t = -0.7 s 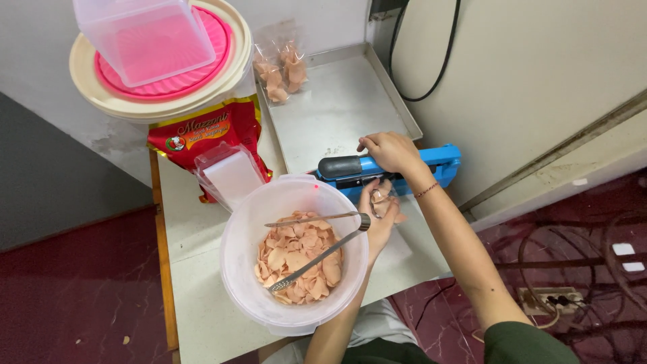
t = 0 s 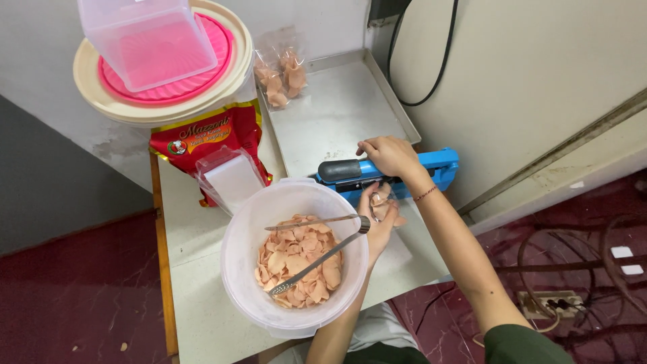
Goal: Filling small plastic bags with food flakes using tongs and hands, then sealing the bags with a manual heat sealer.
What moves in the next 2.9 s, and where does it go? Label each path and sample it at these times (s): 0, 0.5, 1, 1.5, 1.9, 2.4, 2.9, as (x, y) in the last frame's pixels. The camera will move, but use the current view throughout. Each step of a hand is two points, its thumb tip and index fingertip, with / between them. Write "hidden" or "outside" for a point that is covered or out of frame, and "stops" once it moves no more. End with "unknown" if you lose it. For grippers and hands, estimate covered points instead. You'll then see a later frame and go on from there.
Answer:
small clear plastic bag of flakes: (384, 203) (384, 203) (382, 204) (381, 200) (380, 202) (386, 212) (434, 278)
blue heat sealer with black-tipped lever: (388, 170) (387, 170) (387, 171) (388, 171) (390, 174) (393, 174) (404, 187)
left hand: (396, 204)/(377, 183) (395, 203)/(377, 184) (397, 204)/(379, 184) (394, 204)/(376, 184) (394, 205)/(377, 186) (401, 217)/(383, 193) (446, 294)/(437, 255)
right hand: (359, 142)/(360, 155) (359, 143)/(359, 155) (358, 143)/(358, 158) (355, 145)/(361, 160) (360, 141)/(361, 153) (363, 142)/(364, 153) (458, 118)/(439, 115)

